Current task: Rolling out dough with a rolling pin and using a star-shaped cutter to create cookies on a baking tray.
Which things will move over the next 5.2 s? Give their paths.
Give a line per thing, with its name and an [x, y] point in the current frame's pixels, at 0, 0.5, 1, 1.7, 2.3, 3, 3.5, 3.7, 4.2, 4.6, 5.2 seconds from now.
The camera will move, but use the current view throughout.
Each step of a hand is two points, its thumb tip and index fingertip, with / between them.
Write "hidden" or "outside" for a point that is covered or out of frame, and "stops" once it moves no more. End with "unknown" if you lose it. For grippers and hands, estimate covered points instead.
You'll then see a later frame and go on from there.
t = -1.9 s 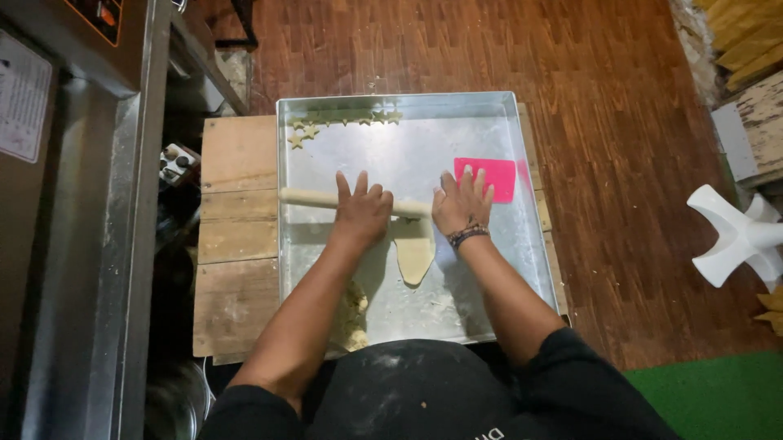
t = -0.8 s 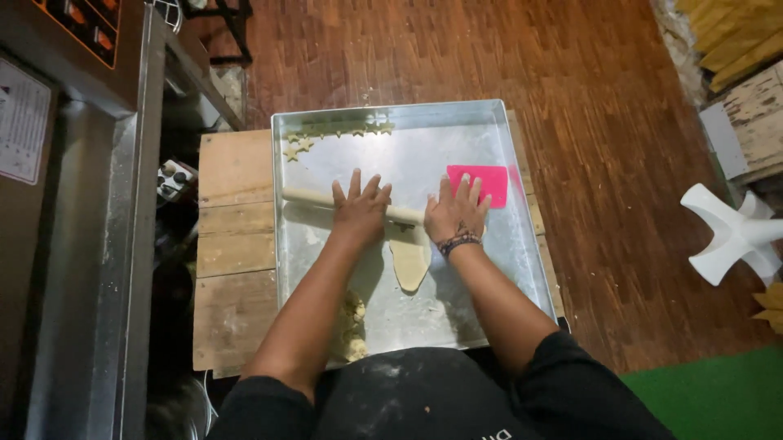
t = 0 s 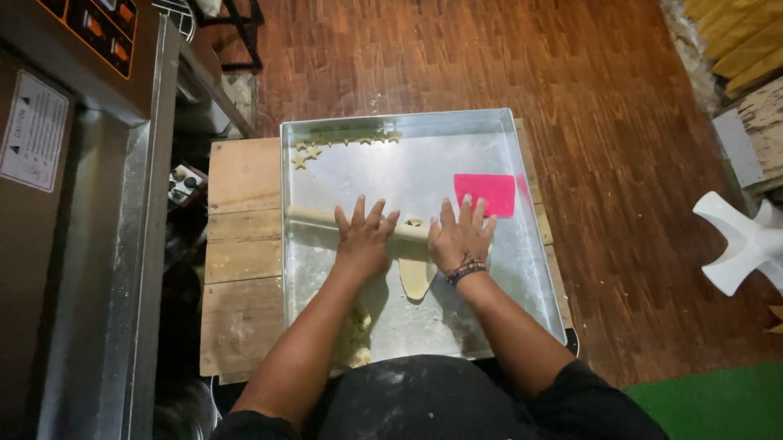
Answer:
wooden rolling pin: [390, 230] [390, 232] [366, 281] [368, 282] [367, 282] [365, 282] [365, 283] [365, 283] [365, 283] [365, 283] [370, 249]
star-shaped metal cookie cutter: [415, 224] [415, 224] [409, 238] [431, 226] [425, 245] [421, 250] [420, 251] [421, 252] [420, 250] stops
left hand: [376, 252]/[395, 215] [375, 239]/[392, 221] [359, 282]/[369, 278] [356, 281]/[364, 281] [356, 280]/[363, 283] [355, 282]/[364, 282] [355, 281]/[363, 283] [355, 282]/[364, 282] [356, 283]/[363, 283] [356, 282]/[363, 283] [360, 260]/[365, 252]
right hand: [434, 220]/[447, 202] [433, 218]/[447, 198] [415, 240]/[412, 211] [440, 226]/[448, 196] [429, 248]/[435, 217] [423, 258]/[435, 221] [425, 258]/[445, 217] [427, 262]/[450, 217] [426, 258]/[447, 217] [427, 259]/[449, 216] [449, 235]/[451, 228]

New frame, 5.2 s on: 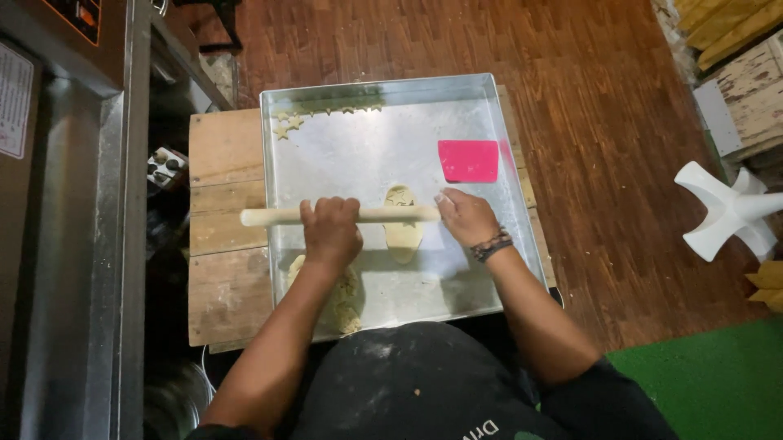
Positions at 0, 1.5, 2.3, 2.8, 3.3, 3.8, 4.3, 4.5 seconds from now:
wooden rolling pin: [357, 215] [371, 200] [375, 193] [375, 196] [344, 243] [342, 256] stops
star-shaped metal cookie cutter: [406, 205] [406, 205] [406, 205] [406, 205] [410, 212] [409, 205] [400, 222] [391, 222]
left hand: [347, 227]/[353, 218] [361, 218]/[380, 189] [369, 207]/[384, 170] [367, 199]/[380, 182] [350, 243]/[351, 247] [338, 251]/[342, 249] stops
right hand: [435, 199]/[438, 193] [433, 204]/[444, 183] [433, 184]/[449, 159] [434, 184]/[449, 161] [413, 220]/[417, 192] [417, 211]/[429, 181] [397, 227]/[410, 195] [392, 227]/[410, 195]

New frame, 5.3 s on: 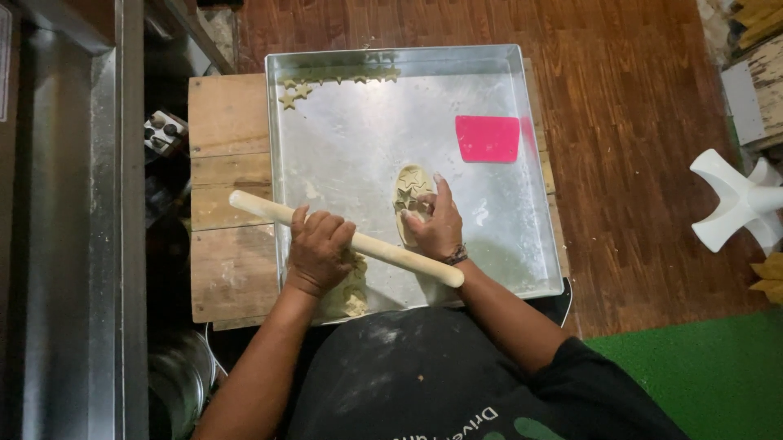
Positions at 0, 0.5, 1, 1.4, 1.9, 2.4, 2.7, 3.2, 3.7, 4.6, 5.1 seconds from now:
wooden rolling pin: [347, 238] [346, 238] [348, 238] [359, 205] [371, 194] [372, 182] [376, 179] [378, 180] [378, 179] [378, 189] [374, 177]
left hand: [345, 238]/[351, 233] [343, 240]/[350, 233] [344, 241]/[351, 233] [355, 214]/[364, 210] [378, 192]/[380, 195] [381, 189]/[391, 174] [381, 182]/[396, 160] [382, 182]/[399, 160] [390, 179]/[401, 156] [372, 208]/[393, 178] [382, 185]/[389, 183]
right hand: [404, 215]/[437, 176] [403, 214]/[433, 178] [430, 213]/[443, 180] [447, 198]/[444, 201] [444, 182]/[455, 161] [442, 199]/[454, 180] [442, 189]/[460, 167] [445, 190]/[461, 165] [445, 185]/[461, 162] [436, 208]/[448, 184] [451, 191]/[465, 167]

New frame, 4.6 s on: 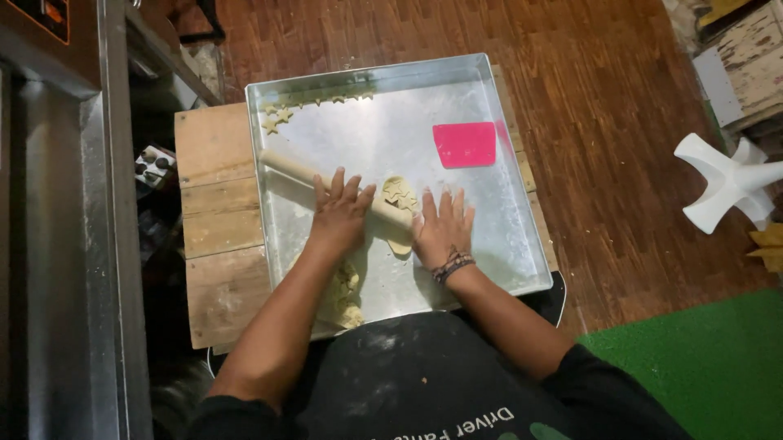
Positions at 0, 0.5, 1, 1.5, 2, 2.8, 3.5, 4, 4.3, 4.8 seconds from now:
wooden rolling pin: [358, 202] [354, 191] [337, 245] [332, 244] [332, 242] [331, 242] [331, 242] [333, 239] [354, 210] [398, 216]
star-shaped metal cookie cutter: [393, 204] [393, 204] [386, 211] [406, 189] [406, 222] stops
left hand: [353, 221]/[372, 190] [362, 197]/[369, 195] [339, 241]/[338, 248] [336, 239]/[335, 246] [336, 239]/[335, 246] [335, 238]/[335, 245] [334, 239]/[335, 244] [335, 237]/[338, 243] [361, 218]/[368, 215] [376, 221]/[377, 215]
right hand: [416, 215]/[426, 191] [431, 197]/[442, 173] [397, 218]/[383, 193] [415, 198]/[423, 161] [409, 230]/[421, 189] [408, 234]/[430, 193] [405, 235]/[427, 197] [444, 218]/[450, 195] [437, 210]/[432, 211] [445, 209]/[462, 229]

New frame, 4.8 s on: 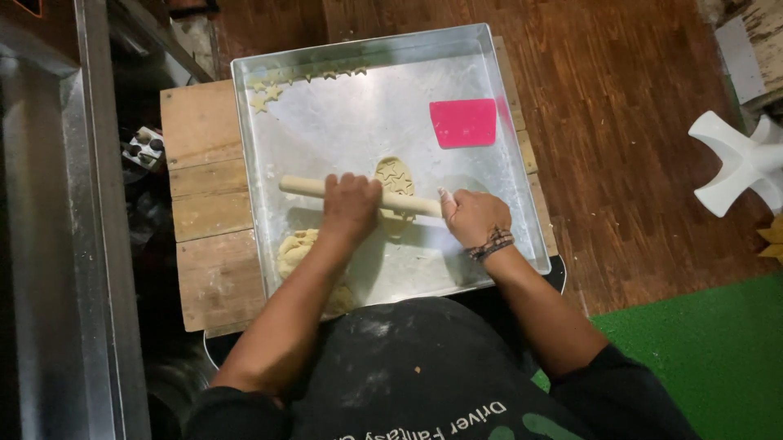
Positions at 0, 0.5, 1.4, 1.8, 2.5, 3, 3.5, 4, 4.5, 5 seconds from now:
wooden rolling pin: [391, 200] [394, 197] [395, 201] [395, 204] [392, 198] [393, 202] [395, 202] [393, 216] [366, 243] [364, 245]
left hand: [370, 206]/[371, 200] [369, 189]/[370, 186] [367, 222]/[384, 179] [370, 227]/[385, 186] [366, 218]/[380, 169] [371, 222]/[380, 178] [381, 199]/[389, 168] [372, 221]/[380, 208] [356, 239]/[358, 244] [359, 240]/[359, 245]
right hand: [440, 194]/[459, 214] [451, 177]/[461, 171] [451, 179]/[460, 158] [449, 182]/[462, 158] [442, 170]/[457, 146] [442, 183]/[454, 161] [422, 173]/[435, 154] [424, 203]/[433, 170] [410, 212]/[403, 181] [413, 204]/[411, 171]

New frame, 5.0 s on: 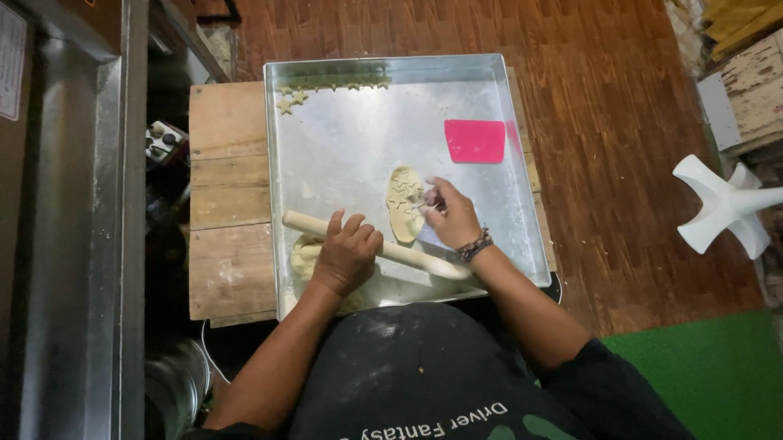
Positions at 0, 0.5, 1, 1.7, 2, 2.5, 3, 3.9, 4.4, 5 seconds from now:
wooden rolling pin: [377, 246] [374, 246] [372, 246] [373, 246] [372, 246] [374, 245] [388, 222] [403, 216] stops
star-shaped metal cookie cutter: [420, 199] [408, 222] [404, 223] [402, 223] [403, 223] [405, 222] [413, 224] stops
left hand: [372, 240]/[372, 245] [373, 238]/[371, 245] [371, 239]/[370, 246] [372, 239]/[371, 247] [372, 240]/[371, 248] [370, 239]/[371, 246] [371, 226]/[373, 225] [377, 235]/[391, 196] stops
right hand: [426, 211]/[427, 179] [409, 227]/[408, 197] [410, 231]/[409, 197] [410, 233]/[411, 193] [411, 235]/[413, 194] [416, 232]/[419, 192] [445, 217]/[450, 207] [434, 199]/[444, 181] stops

